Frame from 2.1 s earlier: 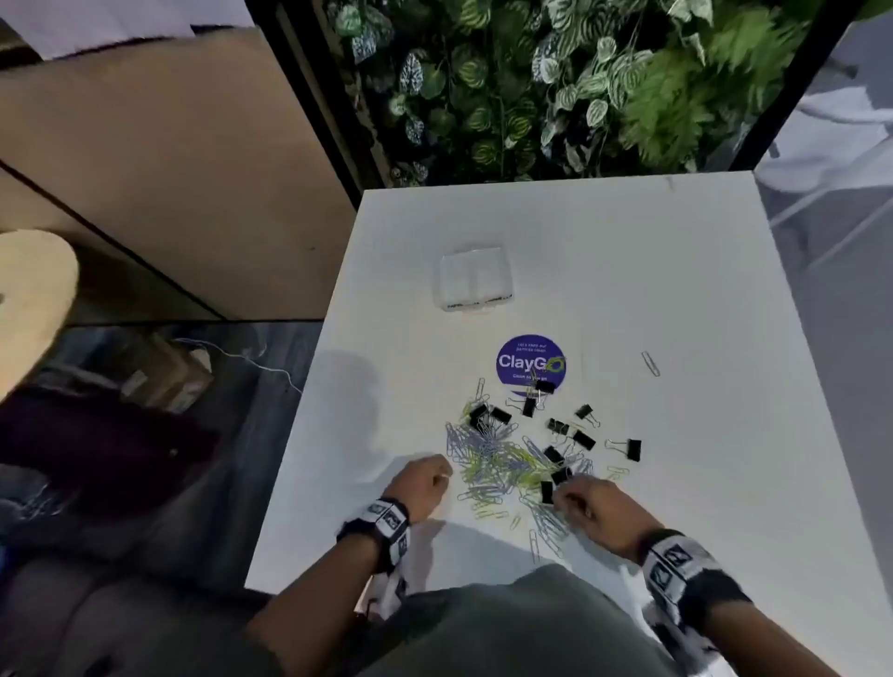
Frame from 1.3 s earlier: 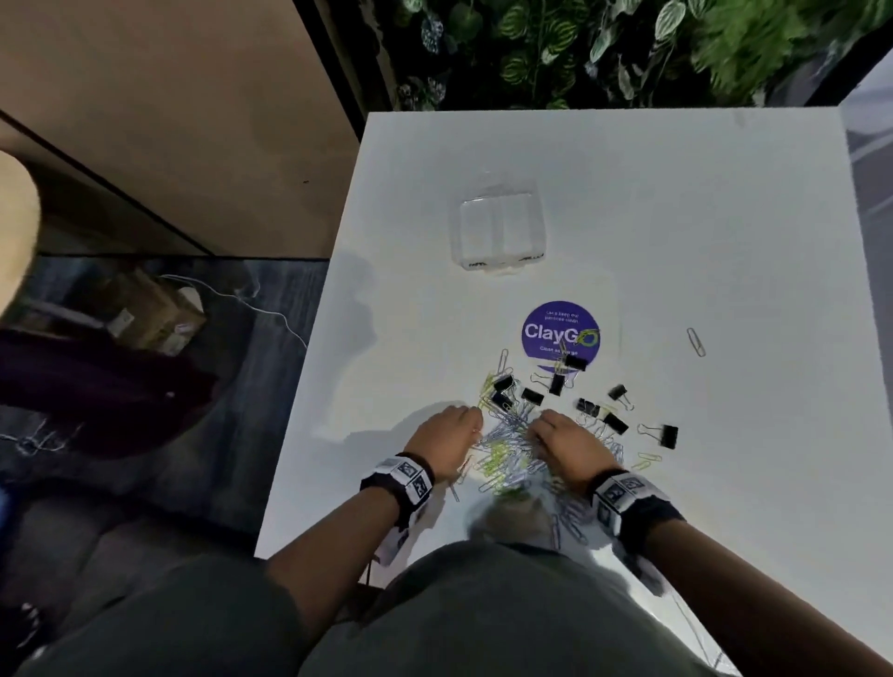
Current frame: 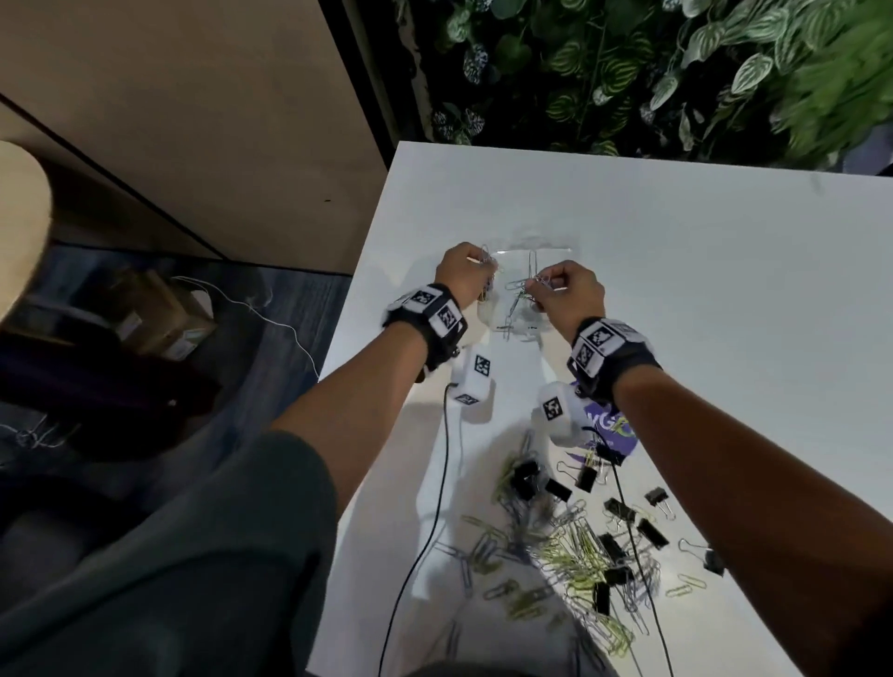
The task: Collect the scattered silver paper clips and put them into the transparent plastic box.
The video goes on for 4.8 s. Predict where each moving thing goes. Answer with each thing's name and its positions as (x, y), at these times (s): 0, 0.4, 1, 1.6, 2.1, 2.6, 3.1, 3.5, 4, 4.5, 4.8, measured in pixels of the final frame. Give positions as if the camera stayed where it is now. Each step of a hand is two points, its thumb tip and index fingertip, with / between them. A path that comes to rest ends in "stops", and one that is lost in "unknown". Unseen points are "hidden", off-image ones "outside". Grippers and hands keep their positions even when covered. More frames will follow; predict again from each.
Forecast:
bunch of silver and green paper clips: hidden hidden hidden hidden hidden hidden (540, 543) (541, 544) (516, 285) hidden hidden
left hand: (491, 267)/(488, 266) (488, 259)/(500, 262) (455, 522)/(462, 512) (459, 659)/(452, 645) (432, 598)/(467, 550) (478, 565)/(472, 530) (491, 543)/(483, 541) (471, 449)/(464, 470) (493, 288)/(493, 304) (487, 279)/(492, 278) (485, 424)/(491, 427)
right hand: (528, 282)/(539, 279) (523, 276)/(511, 270) (583, 519)/(565, 523) (538, 646)/(505, 609) (573, 644)/(560, 630) (592, 566)/(572, 532) (536, 574)/(545, 539) (546, 550)/(554, 548) (525, 281)/(527, 301) (561, 300)/(550, 286) (587, 485)/(578, 490)

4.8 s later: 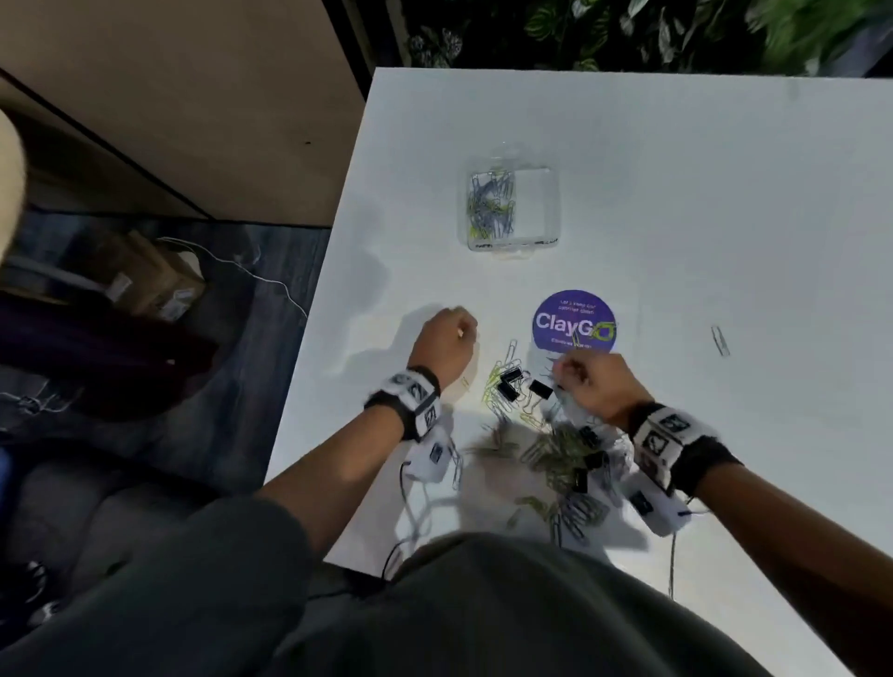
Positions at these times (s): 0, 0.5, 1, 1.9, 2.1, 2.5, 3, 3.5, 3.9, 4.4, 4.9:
bunch of silver and green paper clips: hidden hidden (577, 442) (582, 361) (558, 272) (499, 191) hidden hidden hidden hidden hidden
bunch of silver and green paper clips: hidden hidden hidden hidden hidden hidden hidden hidden (555, 447) (524, 233) hidden
left hand: (470, 330)/(476, 333) (505, 470)/(523, 431) (557, 504)/(550, 431) (522, 394)/(527, 397) (496, 286)/(494, 286) (479, 187)/(477, 188) (477, 355)/(479, 342) (500, 430)/(492, 410) (479, 440)/(485, 440) (473, 251)/(466, 249) (464, 228)/(463, 223)
right hand: (564, 375)/(556, 380) (562, 494)/(549, 462) (586, 453)/(577, 434) (589, 371)/(584, 360) (558, 273)/(553, 261) (507, 183)/(514, 175) (561, 369)/(549, 368) (559, 502)/(551, 466) (567, 458)/(557, 454) (526, 236)/(528, 234) (565, 214)/(550, 211)

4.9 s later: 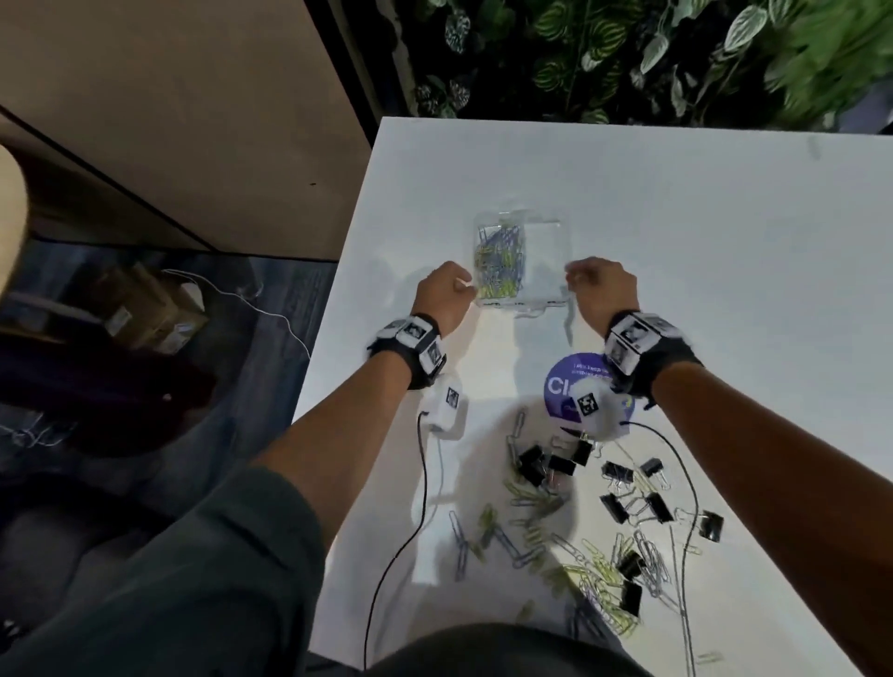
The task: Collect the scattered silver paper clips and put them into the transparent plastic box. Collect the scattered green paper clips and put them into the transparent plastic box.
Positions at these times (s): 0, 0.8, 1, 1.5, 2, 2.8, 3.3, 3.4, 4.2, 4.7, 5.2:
large silver paper clip: (748, 414) (748, 414) (748, 414) (710, 446) (668, 481) hidden hidden hidden hidden hidden hidden
black binder clip: (603, 424) (603, 424) (603, 424) (603, 424) (603, 424) (603, 424) (603, 424) (603, 424) (603, 424) (603, 424) (577, 409)
left hand: (471, 289)/(470, 285) (547, 539)/(532, 514) (525, 537)/(530, 515) (512, 512)/(523, 501) (492, 420)/(496, 408) (517, 411)/(521, 389) (586, 403)/(587, 394) (592, 414)/(598, 394) (579, 421)/(575, 401) (569, 414)/(567, 403) (537, 382)/(544, 393)
right hand: (579, 280)/(563, 275) (668, 502)/(660, 489) (707, 460)/(697, 441) (758, 444)/(741, 424) (659, 478)/(653, 475) (669, 470)/(659, 464) (627, 390)/(635, 387) (617, 401)/(616, 384) (645, 403)/(645, 404) (643, 382)/(624, 392) (581, 418)/(581, 404)

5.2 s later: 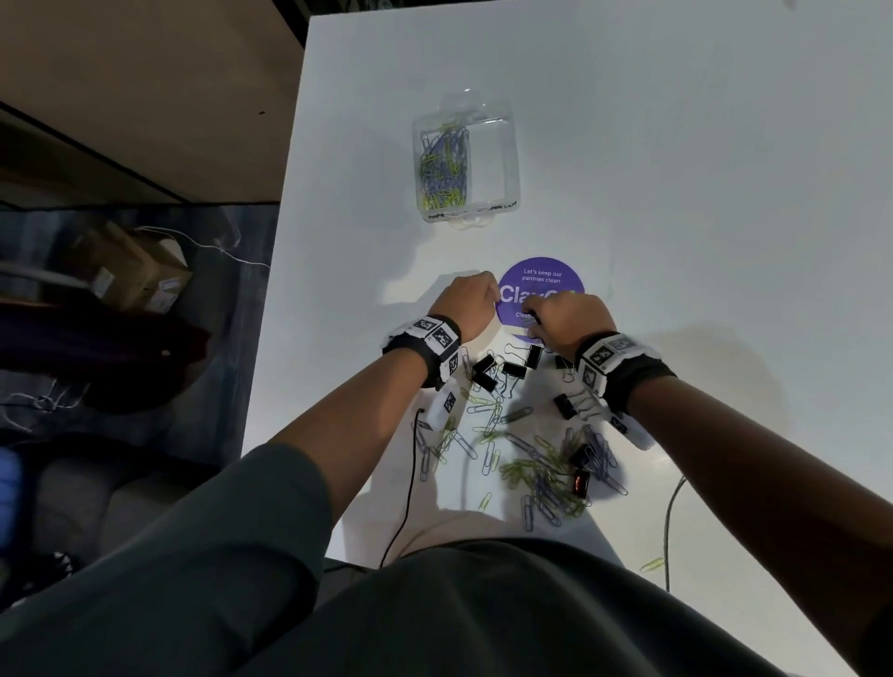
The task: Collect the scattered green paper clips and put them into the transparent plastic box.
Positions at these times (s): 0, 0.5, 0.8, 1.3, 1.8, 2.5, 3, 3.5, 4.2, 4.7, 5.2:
bunch of silver and green paper clips: hidden hidden hidden hidden hidden hidden hidden hidden (520, 469) (520, 449) (433, 149)
black binder clip: (532, 317) (523, 321) (539, 325) (567, 332) stops
left hand: (484, 290)/(493, 302) (440, 254)/(459, 266) (413, 184)/(424, 184) (400, 134)/(408, 144) (533, 325)/(537, 312) (442, 340)/(472, 312) (489, 407)/(472, 411) (477, 434)/(477, 412) (441, 437)/(435, 446) (439, 414)/(430, 430) (404, 176)/(390, 198)
right hand: (530, 323)/(532, 310) (520, 306)/(532, 311) (492, 178)/(509, 188) (449, 167)/(437, 156) (642, 322)/(622, 317) (555, 358)/(546, 353) (578, 372)/(563, 352) (512, 439)/(511, 422) (539, 517)/(528, 465) (515, 444)/(527, 441) (426, 142)/(440, 156)

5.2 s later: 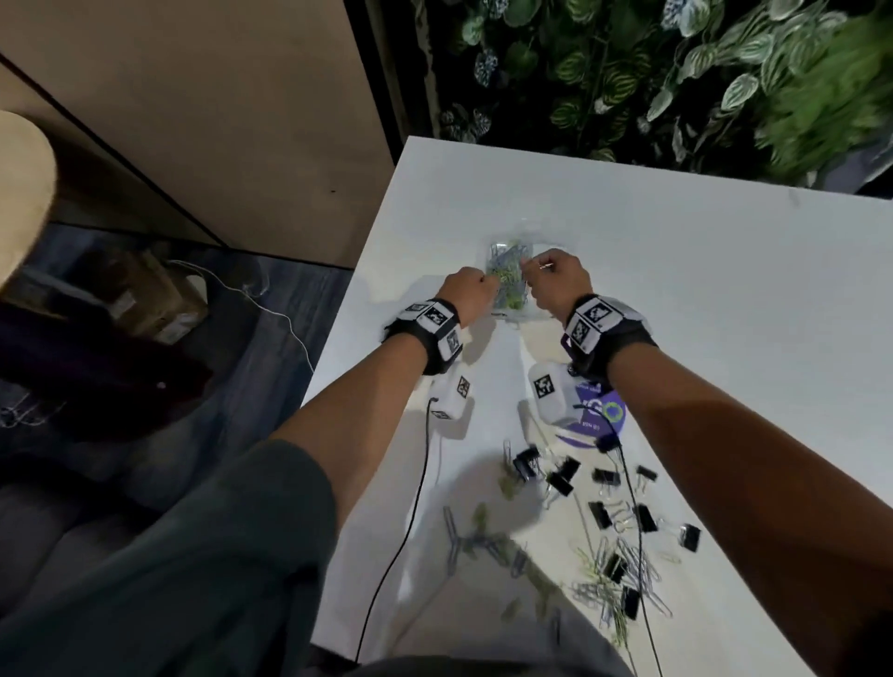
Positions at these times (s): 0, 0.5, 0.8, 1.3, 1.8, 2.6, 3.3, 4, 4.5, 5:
left hand: (491, 282)/(480, 298) (506, 287)/(490, 293) (494, 295)/(500, 303) (492, 572)/(495, 514) (479, 569)/(505, 552) (468, 547)/(492, 541) (470, 566)/(442, 594) (486, 545)/(479, 541) (491, 293)/(494, 298) (514, 234)/(507, 239)
right hand: (519, 259)/(524, 271) (542, 282)/(530, 277) (605, 359)/(589, 347) (625, 606)/(610, 598) (616, 663)/(632, 602) (596, 647)/(588, 614) (555, 632)/(536, 593) (567, 570)/(555, 559) (543, 291)/(540, 281) (538, 246)/(539, 229)

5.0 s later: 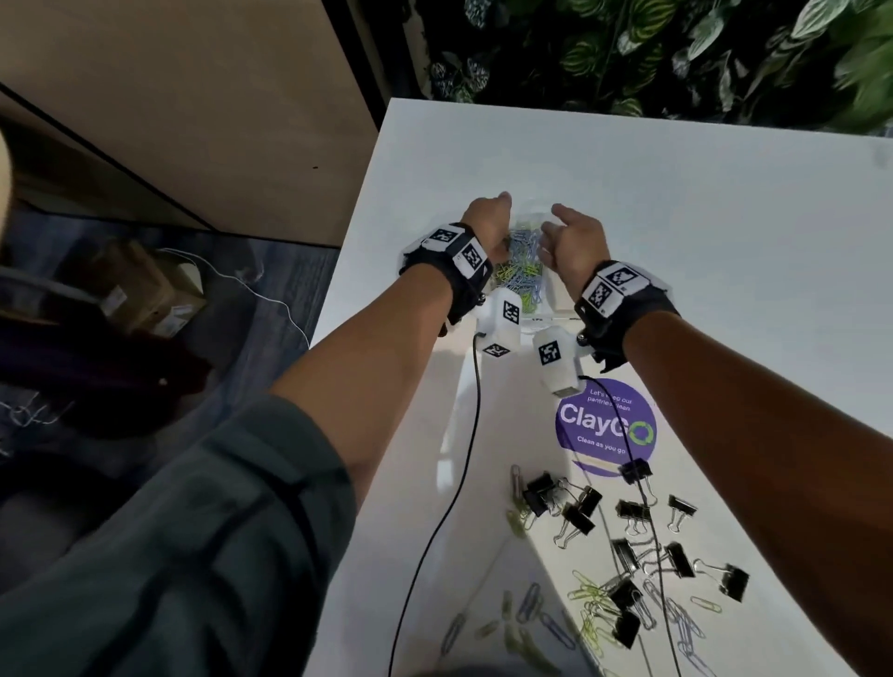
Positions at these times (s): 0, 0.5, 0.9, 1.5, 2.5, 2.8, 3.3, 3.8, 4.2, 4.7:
small bunch of paper clips: hidden hidden hidden (518, 515) (461, 527) (453, 572) (439, 582) hidden hidden hidden
left hand: (518, 223)/(509, 230) (501, 438)/(504, 440) (516, 539)/(525, 483) (504, 521)/(514, 498) (444, 536)/(463, 535) (449, 554)/(455, 575) (442, 581)/(441, 591) (466, 638)/(454, 629) (470, 614)/(463, 612) (499, 617)/(483, 598)
right hand: (548, 235)/(549, 213) (621, 453)/(614, 448) (646, 594)/(634, 584) (675, 607)/(667, 592) (542, 531)/(558, 495) (555, 528)/(551, 519) (591, 580)/(568, 567) (572, 615)/(574, 631) (542, 622)/(521, 587) (572, 627)/(563, 617)

